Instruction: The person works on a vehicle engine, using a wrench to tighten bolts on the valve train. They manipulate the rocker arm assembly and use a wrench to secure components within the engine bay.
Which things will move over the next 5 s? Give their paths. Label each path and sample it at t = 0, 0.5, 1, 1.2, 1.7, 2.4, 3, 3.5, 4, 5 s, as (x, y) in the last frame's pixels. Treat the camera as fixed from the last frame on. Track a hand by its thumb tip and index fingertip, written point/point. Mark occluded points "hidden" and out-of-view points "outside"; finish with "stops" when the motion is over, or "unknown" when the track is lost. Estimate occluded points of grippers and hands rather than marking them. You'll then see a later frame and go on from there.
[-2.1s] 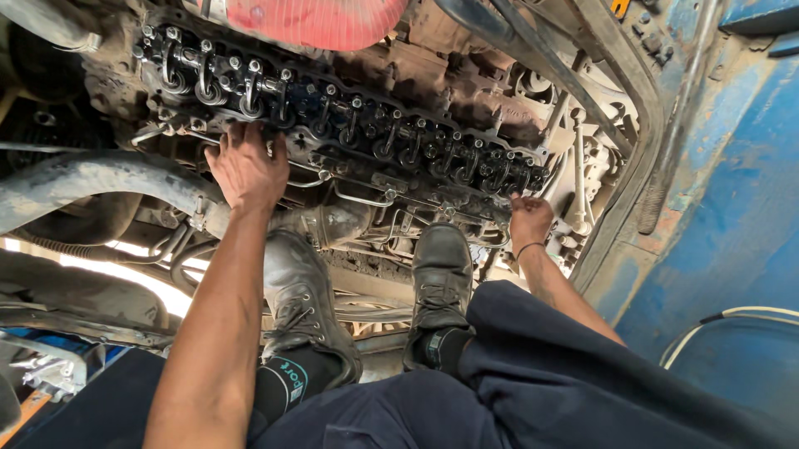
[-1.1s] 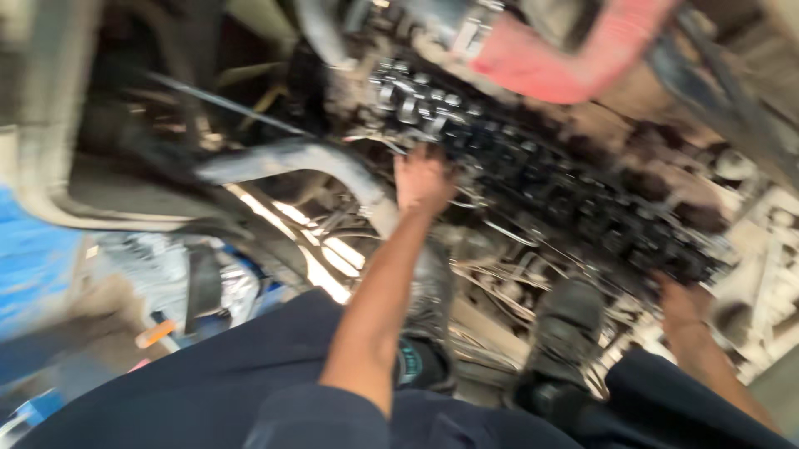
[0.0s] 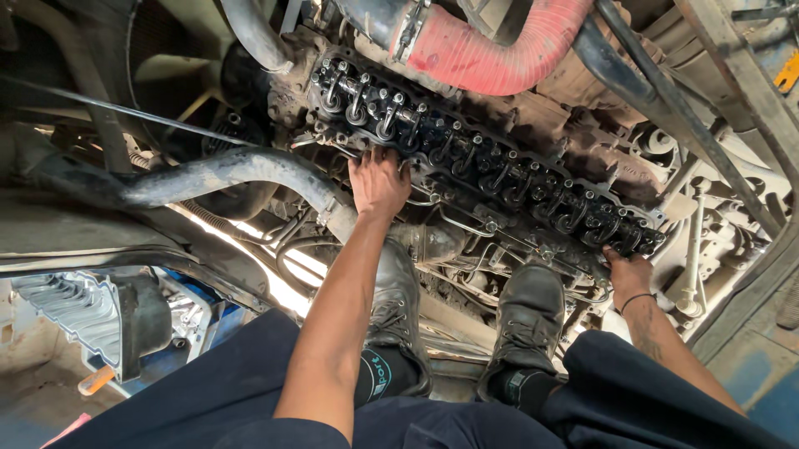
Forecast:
right hand: (606, 248)/(614, 257) (608, 250)/(617, 260) (595, 256)/(598, 259) (595, 256)/(595, 262) (599, 255)/(599, 265) (609, 257)/(614, 263) (612, 253)/(626, 258) (625, 255)/(635, 261) stops

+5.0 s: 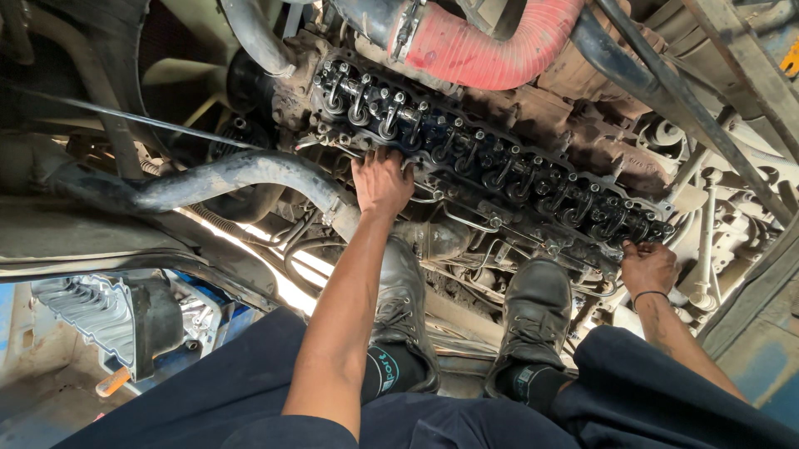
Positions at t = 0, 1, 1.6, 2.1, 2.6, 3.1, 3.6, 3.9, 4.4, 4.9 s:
left hand: (410, 165)/(397, 159) (411, 167)/(397, 160) (411, 169)/(397, 159) (409, 169)/(397, 161) (411, 167)/(397, 161) (411, 166)/(397, 161) (335, 95)/(323, 100) (331, 105)/(320, 103) (331, 102)/(320, 102) (352, 117)/(340, 112)
right hand: (626, 245)/(637, 251) (625, 246)/(639, 253) (624, 248)/(636, 256) (621, 249)/(634, 256) (623, 250)/(634, 256) (622, 247)/(635, 254) (622, 251)/(632, 255) (621, 260)/(628, 263) (616, 257)/(622, 262) (617, 257)/(622, 261)

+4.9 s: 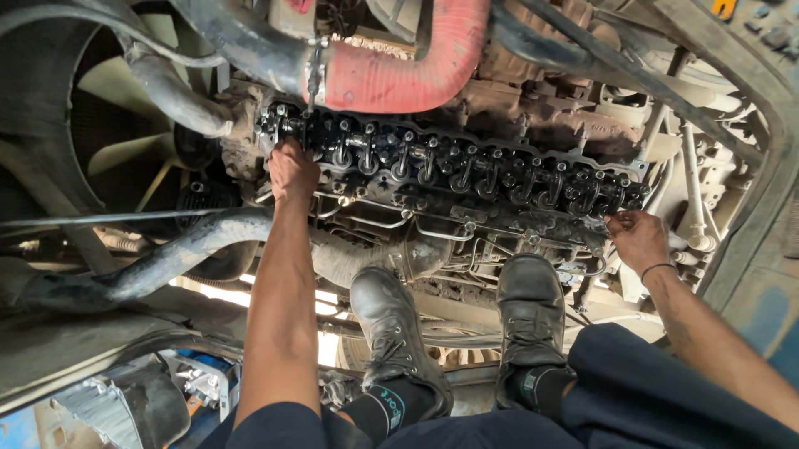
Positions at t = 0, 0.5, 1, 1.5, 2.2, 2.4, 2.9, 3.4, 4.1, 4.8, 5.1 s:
left hand: (310, 153)/(298, 151) (310, 152)/(298, 154) (293, 174)/(277, 174) (298, 200)/(263, 190) (299, 200)/(263, 189) (298, 199)/(263, 188) (299, 199)/(264, 187) (294, 196)/(262, 189) (285, 197)/(251, 188) stops
right hand: (609, 222)/(616, 224) (609, 220)/(618, 223) (610, 218)/(618, 223) (605, 212)/(621, 214) (606, 213)/(620, 215) (606, 214)/(621, 215) (606, 215)/(620, 219) (603, 215)/(613, 219) (605, 224)/(609, 211) (591, 226)/(610, 213) (590, 225)/(609, 213)

